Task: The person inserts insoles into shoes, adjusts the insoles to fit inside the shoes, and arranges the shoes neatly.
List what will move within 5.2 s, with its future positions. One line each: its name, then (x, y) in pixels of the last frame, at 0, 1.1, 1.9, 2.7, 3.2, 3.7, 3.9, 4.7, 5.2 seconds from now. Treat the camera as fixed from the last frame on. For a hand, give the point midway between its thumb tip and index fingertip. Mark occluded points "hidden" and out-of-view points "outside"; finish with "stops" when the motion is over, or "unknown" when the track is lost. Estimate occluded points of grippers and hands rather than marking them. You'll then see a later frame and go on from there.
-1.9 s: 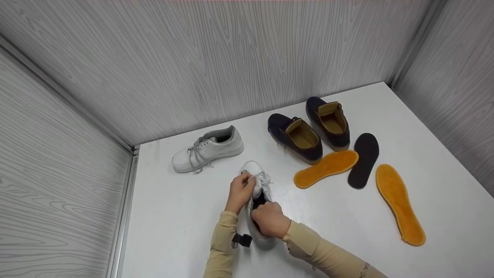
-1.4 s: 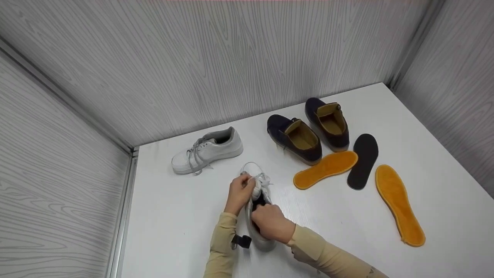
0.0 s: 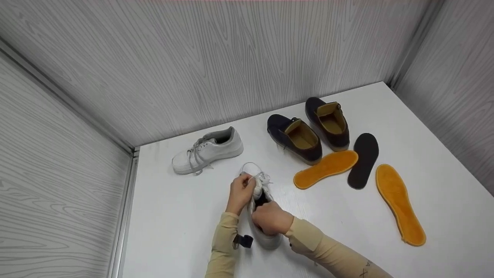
white sneaker with grey laces: (261, 204) (261, 205) (264, 205) (261, 203) (261, 203) (261, 203) (261, 203) (256, 203) (243, 199)
left hand: (252, 177) (256, 188) (257, 187) (249, 189) (251, 190) (249, 200) (249, 201) (244, 200) (229, 196)
right hand: (260, 220) (259, 186) (261, 190) (261, 187) (261, 189) (267, 198) (268, 200) (263, 197) (250, 197)

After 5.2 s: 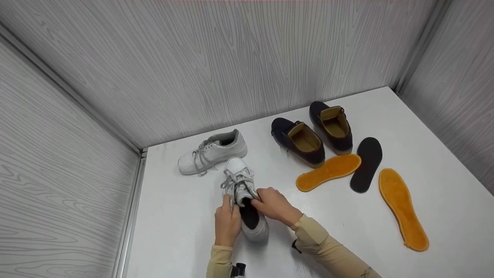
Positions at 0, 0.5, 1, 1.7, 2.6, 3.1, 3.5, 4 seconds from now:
white sneaker with grey laces: (245, 199) (225, 203) (218, 201) stops
left hand: (232, 197) (210, 201) (202, 199) (203, 199) (203, 200) (203, 178) (212, 163) (223, 152)
right hand: (252, 198) (231, 204) (222, 202) (223, 201) (223, 202) (230, 184) (238, 172) (244, 170)

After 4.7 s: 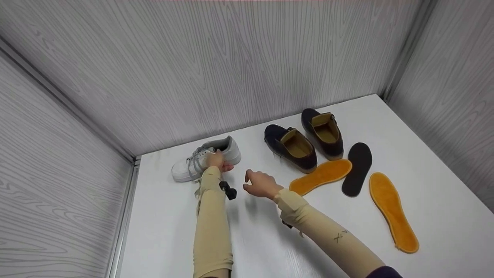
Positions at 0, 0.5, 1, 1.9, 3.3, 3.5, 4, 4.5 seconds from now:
white sneaker with grey laces: (205, 159) (206, 159) (206, 159) (217, 147) (241, 163) (245, 167) (254, 182) (258, 193)
left hand: (214, 148) (215, 151) (215, 149) (213, 144) (234, 168) (236, 176) (243, 190) (248, 201)
right hand: (242, 180) (242, 183) (244, 182) (249, 167) (255, 160) (260, 167) (267, 181) (271, 192)

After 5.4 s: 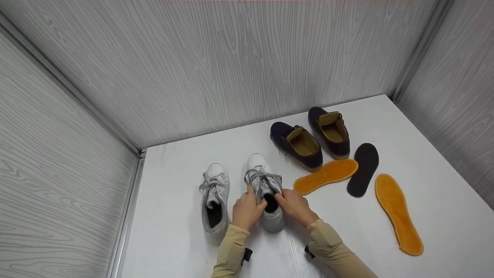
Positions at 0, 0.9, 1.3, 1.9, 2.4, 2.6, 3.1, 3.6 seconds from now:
left hand: (256, 191) (259, 178) (259, 177) (258, 173) stops
right hand: (276, 194) (272, 188) (265, 180) (266, 176) (267, 172) stops

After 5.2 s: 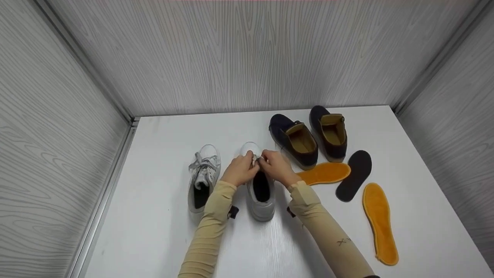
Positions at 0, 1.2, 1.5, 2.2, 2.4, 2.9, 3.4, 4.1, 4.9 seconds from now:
left hand: (252, 159) (249, 157) (249, 157) (250, 157) (249, 156) (250, 160) (263, 149) (300, 172) (324, 197)
right hand: (258, 157) (258, 157) (258, 157) (258, 157) (258, 156) (260, 157) (287, 146) (352, 156) (362, 169)

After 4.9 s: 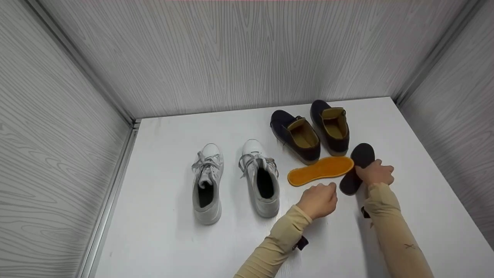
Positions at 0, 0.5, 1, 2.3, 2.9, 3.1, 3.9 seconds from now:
black insole: (358, 168) (358, 168) (358, 167) (350, 156) (323, 156) (315, 159) (307, 164)
left hand: (328, 190) (328, 196) (326, 195) (334, 177) (322, 183) (316, 184) (293, 182)
right hand: (365, 161) (365, 162) (364, 164) (357, 150) (327, 145) (317, 144) (303, 152)

